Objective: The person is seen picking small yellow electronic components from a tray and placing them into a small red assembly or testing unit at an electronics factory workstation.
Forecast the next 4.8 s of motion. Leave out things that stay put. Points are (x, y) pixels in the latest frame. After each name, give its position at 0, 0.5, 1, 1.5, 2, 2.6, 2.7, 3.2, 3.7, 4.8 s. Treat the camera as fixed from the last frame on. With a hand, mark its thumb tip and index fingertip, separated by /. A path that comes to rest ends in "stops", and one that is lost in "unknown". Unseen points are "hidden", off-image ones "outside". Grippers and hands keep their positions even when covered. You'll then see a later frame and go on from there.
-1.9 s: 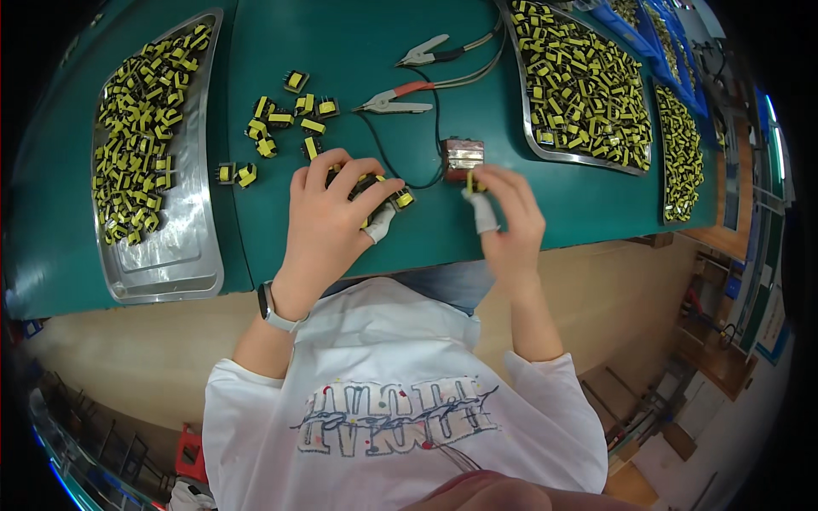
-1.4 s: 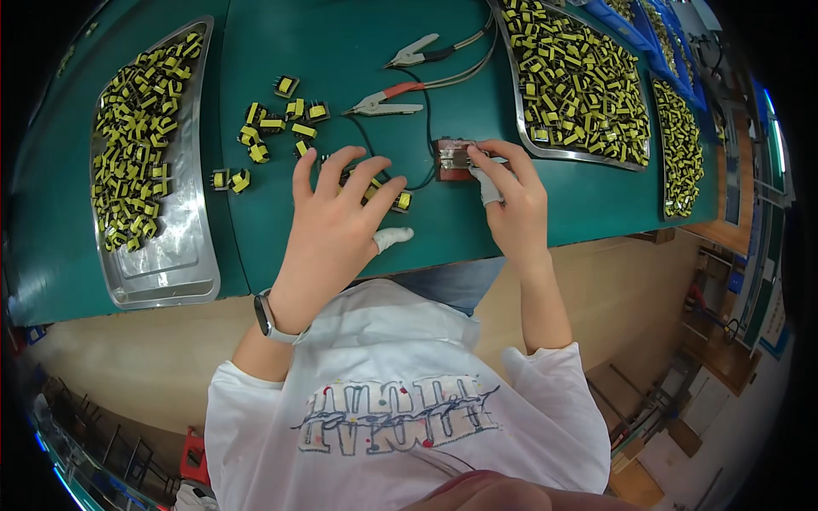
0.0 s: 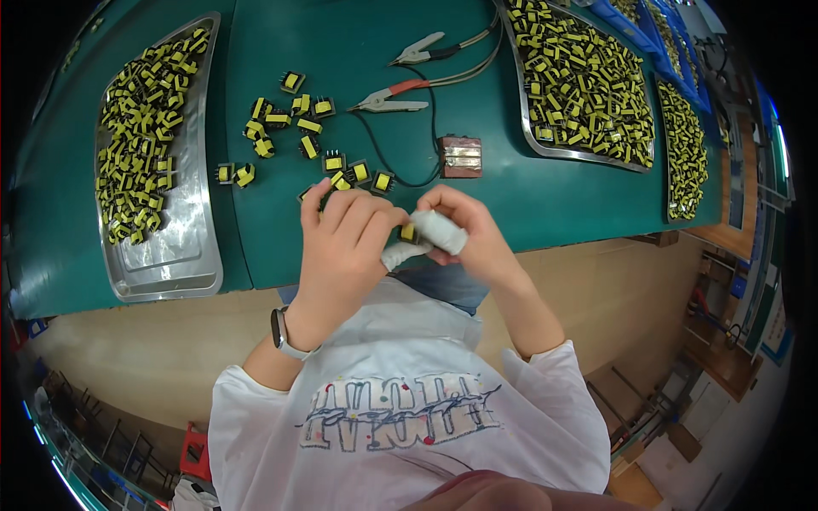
small yellow and black transformer: hidden (509, 175) (514, 172) (459, 247) (465, 240) (472, 232) (464, 241) hidden hidden hidden
small yellow and black transformer: (409, 231) (482, 156) (487, 155) (445, 208) (508, 162) (453, 215) (456, 215) (468, 212) hidden hidden
small yellow and black transformer: (382, 181) (387, 183) (392, 195) (415, 224) (482, 158) (471, 192) (455, 201) (446, 216) hidden hidden
small yellow and black transformer: hidden hidden hidden hidden (359, 202) (411, 218) (423, 227) (423, 222) (485, 159) hidden
left hand: (396, 239)/(397, 219) (389, 205)/(391, 169) (394, 205)/(389, 181) (422, 239)/(411, 209) (367, 200)/(363, 171) (422, 235)/(400, 210) (423, 240)/(408, 216) (396, 232)/(404, 204) (379, 204)/(373, 170) (389, 210)/(403, 183)
right hand: (426, 214)/(421, 213) (481, 172)/(485, 159) (483, 169)/(488, 156) (434, 208)/(425, 198) (478, 152)/(477, 147) (454, 189)/(451, 189) (433, 205)/(438, 201) (427, 234)/(429, 215) (492, 176)/(483, 166) (573, 26)/(565, 7)

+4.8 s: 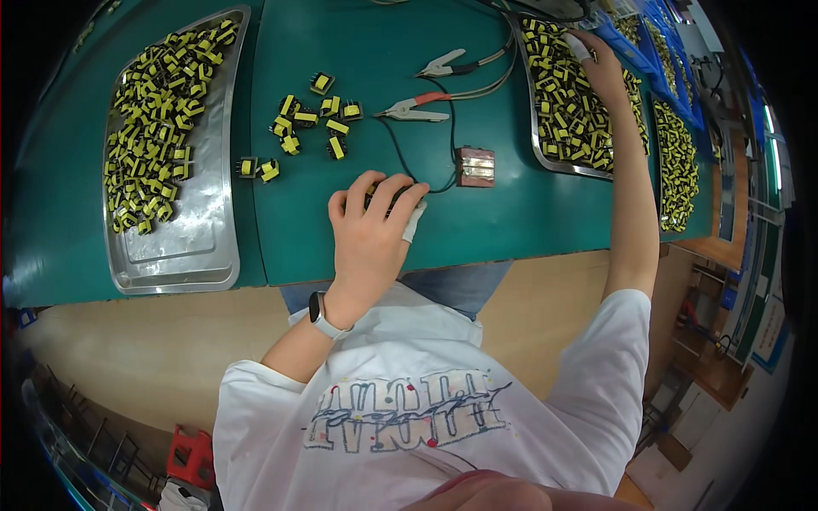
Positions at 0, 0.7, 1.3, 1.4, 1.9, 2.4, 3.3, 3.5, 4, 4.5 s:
small yellow and black transformer: hidden (424, 211) (443, 228) (472, 205) (496, 168) (499, 168) (517, 175) (521, 177) (465, 213) hidden
small yellow and black transformer: hidden (390, 224) (413, 214) (420, 212) (430, 212) (436, 207) (497, 169) (497, 170) hidden hidden
small yellow and black transformer: hidden hidden hidden hidden hidden hidden (402, 216) (403, 210) (429, 224) (494, 170)
left hand: (405, 215)/(422, 189) (363, 248)/(402, 198) (385, 228)/(397, 202) (393, 226)/(403, 204) (398, 230)/(425, 200) (404, 214)/(431, 198) (401, 237)/(417, 194) (389, 227)/(406, 195) (414, 227)/(435, 206) (376, 230)/(393, 184)
right hand: (580, 48)/(574, 30) (441, 225)/(423, 202) (444, 252)/(443, 220) (476, 215)/(474, 194) (496, 160)/(499, 159) (502, 155)/(499, 155) (493, 159)/(494, 158) (494, 155)/(500, 161) (444, 210)/(448, 196) (491, 156)/(492, 161)

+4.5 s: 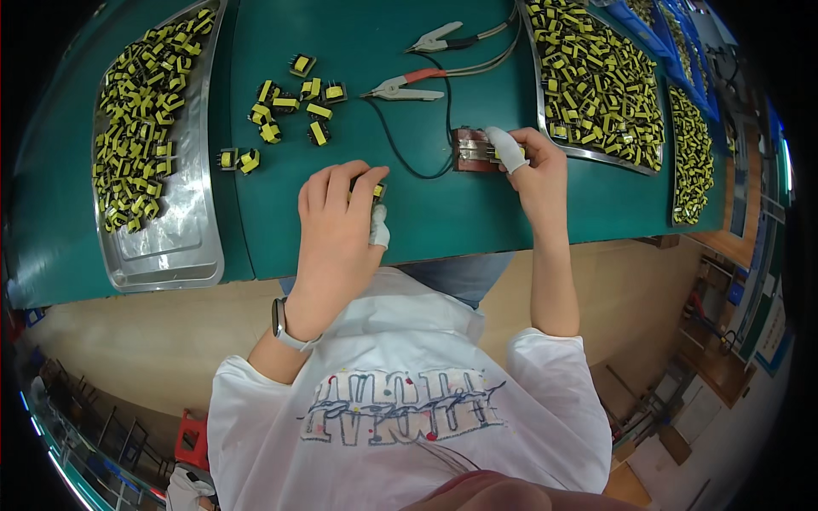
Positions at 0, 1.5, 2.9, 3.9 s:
small yellow and black transformer: (377, 192) (493, 161) (511, 166) (434, 215)
small yellow and black transformer: hidden (368, 203) (344, 201) (401, 234)
left hand: (368, 218)/(384, 170) (368, 219)/(364, 193) (361, 215)/(350, 178) (419, 254)/(396, 215)
right hand: (493, 138)/(495, 143) (490, 147)/(488, 147) (524, 154)/(504, 146) (418, 236)/(412, 219)

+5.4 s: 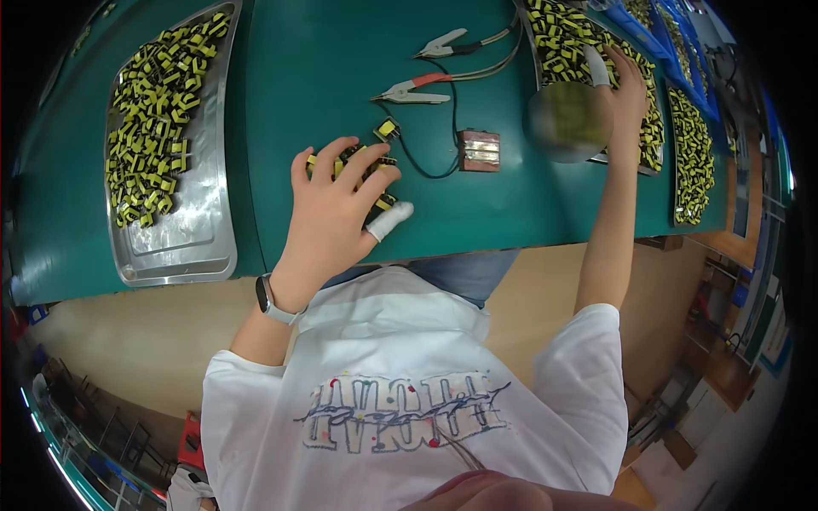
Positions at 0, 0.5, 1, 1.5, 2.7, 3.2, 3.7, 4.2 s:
small yellow and black transformer: (386, 130) (386, 139) (493, 147) (502, 152) (499, 174) hidden hidden hidden
left hand: (392, 206)/(382, 176) (369, 212)/(383, 182) (388, 211)/(404, 197) (395, 226)/(431, 197) (403, 209)/(442, 179) (400, 207)/(415, 173) (414, 208)/(417, 188) (413, 219)/(409, 194)
right hand: (591, 64)/(595, 41) (421, 153)/(377, 132) (483, 161)/(490, 141) (498, 168)/(499, 147) (499, 165)/(487, 159) (496, 152)/(499, 147) (517, 146)/(490, 167) (471, 172)/(477, 171)

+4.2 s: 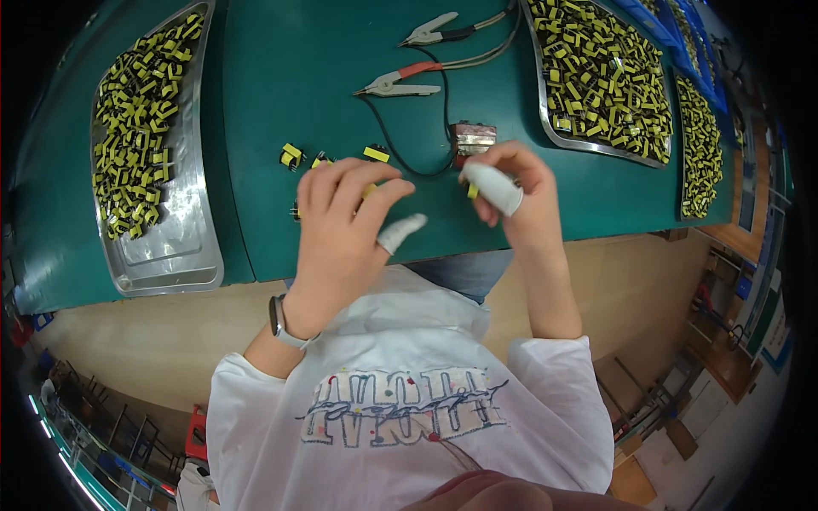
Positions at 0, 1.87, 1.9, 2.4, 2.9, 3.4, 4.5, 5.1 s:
left hand: (409, 221)/(404, 194) (414, 224)/(423, 183) (414, 223)/(428, 182) (417, 231)/(458, 194) (386, 173)/(379, 129) (414, 200)/(415, 168) (423, 207)/(410, 171) (422, 209)/(412, 167)
right hand: (472, 170)/(479, 169) (463, 181)/(453, 179) (458, 188)/(448, 186) (445, 227)/(437, 188) (501, 163)/(498, 140) (530, 178)/(491, 152) (500, 141)/(497, 137) (635, 69)/(641, 50)

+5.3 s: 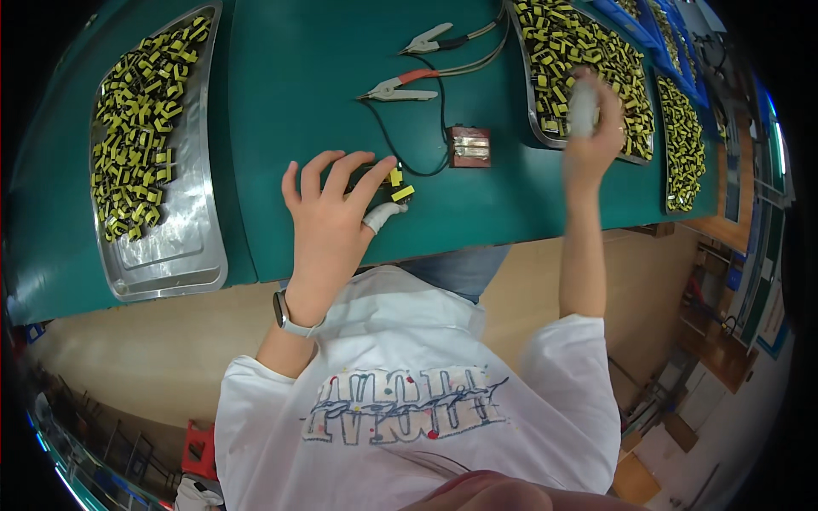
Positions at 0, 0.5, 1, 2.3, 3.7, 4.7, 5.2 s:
left hand: (390, 208)/(388, 163) (378, 209)/(392, 165) (402, 198)/(404, 167) (398, 201)/(396, 170) (400, 209)/(390, 185) (341, 223)/(363, 193) (356, 207)/(369, 184)
right hand: (571, 91)/(577, 72) (417, 207)/(427, 183) (502, 157)/(502, 134) (501, 134)/(501, 139) (498, 159)/(485, 164) (490, 158)/(496, 139) (484, 165)/(484, 153)

